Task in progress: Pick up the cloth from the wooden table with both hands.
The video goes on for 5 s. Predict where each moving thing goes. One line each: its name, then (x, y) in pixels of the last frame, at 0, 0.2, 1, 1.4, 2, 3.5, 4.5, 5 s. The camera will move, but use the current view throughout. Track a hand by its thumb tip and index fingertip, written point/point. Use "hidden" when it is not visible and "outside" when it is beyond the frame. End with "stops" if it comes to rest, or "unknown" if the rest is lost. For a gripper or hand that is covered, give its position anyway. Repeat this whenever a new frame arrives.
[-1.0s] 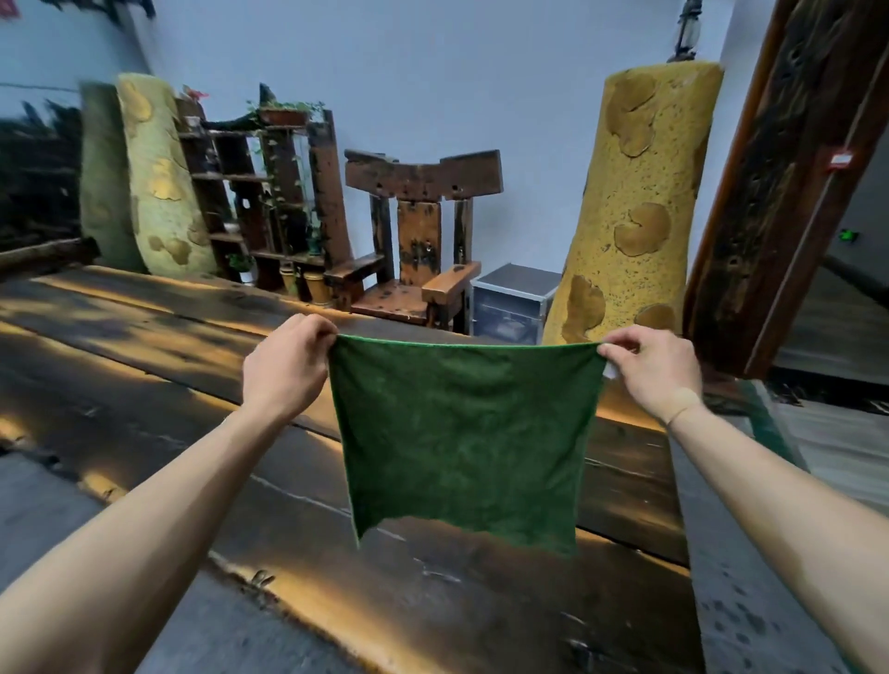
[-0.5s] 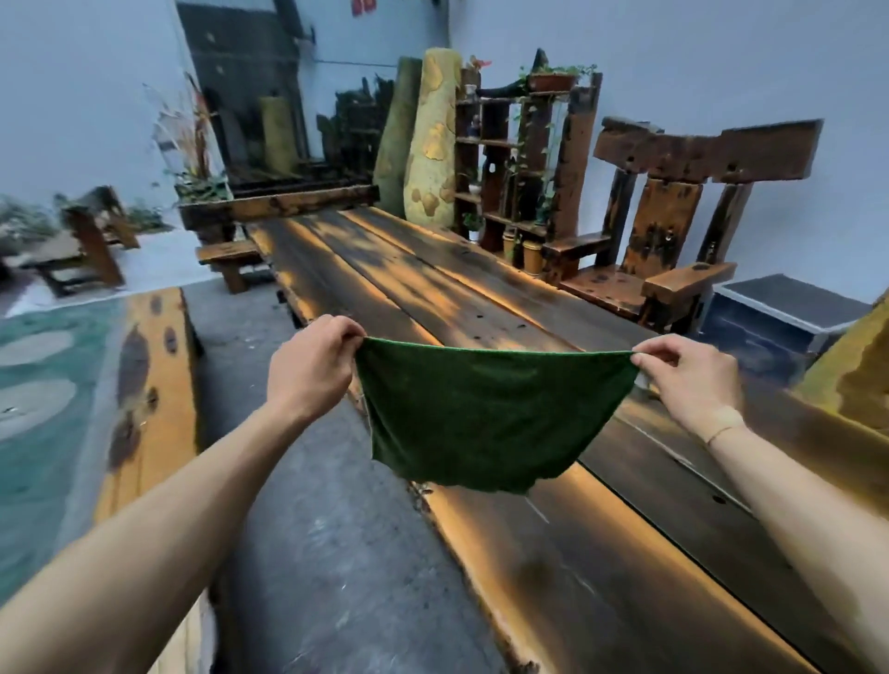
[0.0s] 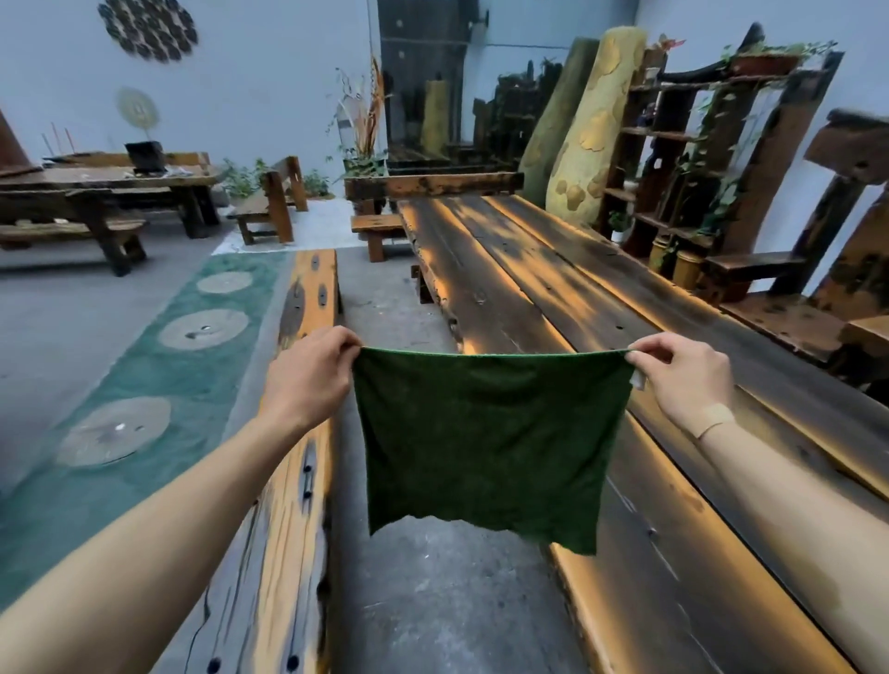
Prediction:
green cloth: (486, 439) (432, 421) (385, 335) (383, 280) (369, 248) (364, 185) (370, 166) (372, 167)
left hand: (350, 345)/(353, 348) (306, 338)/(310, 342) (291, 276)/(293, 282) (306, 237)/(307, 244) (307, 211)/(308, 216) (327, 164)/(327, 168) (340, 152)/(340, 155) (346, 152)/(347, 154)
right hand: (625, 348)/(621, 351) (562, 335)/(562, 339) (469, 268)/(473, 272) (453, 231)/(456, 236) (423, 202)/(424, 208) (399, 160)/(400, 162) (398, 151)/(398, 152) (398, 152)/(399, 153)

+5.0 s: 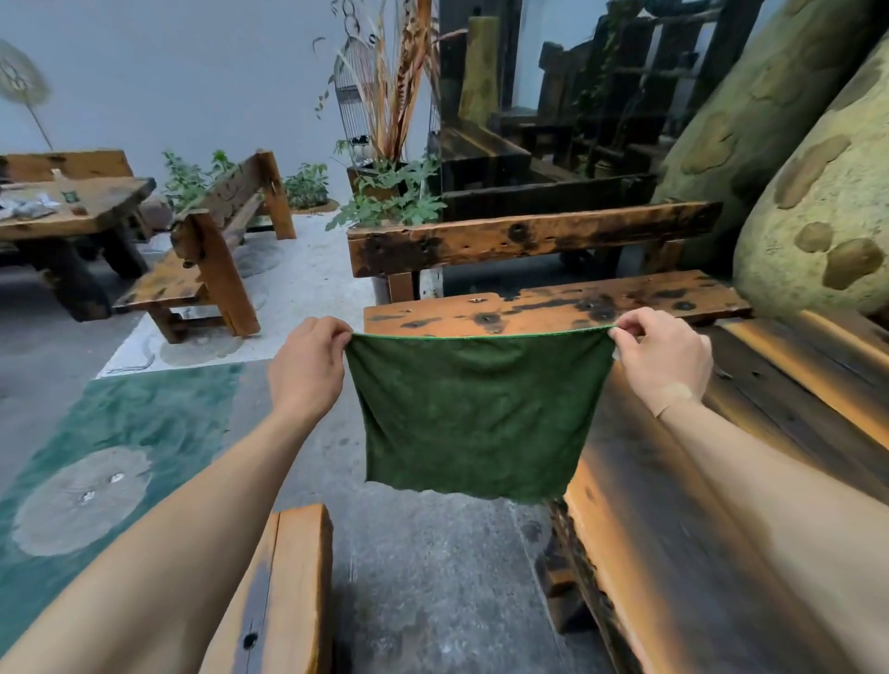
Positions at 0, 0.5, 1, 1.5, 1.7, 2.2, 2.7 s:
green cloth: (478, 413) (462, 293) (500, 253) (544, 251) (547, 257) (539, 293) (573, 326)
left hand: (340, 324)/(346, 330) (378, 240)/(383, 247) (441, 199)/(445, 206) (507, 202)/(510, 208) (521, 205)/(524, 211) (534, 235)/(536, 241) (573, 264)/(574, 271)
right hand: (618, 323)/(617, 325) (577, 258)/(576, 261) (602, 231)/(604, 232) (641, 250)/(642, 254) (643, 258)/(645, 263) (630, 312)/(633, 317) (679, 356)/(681, 359)

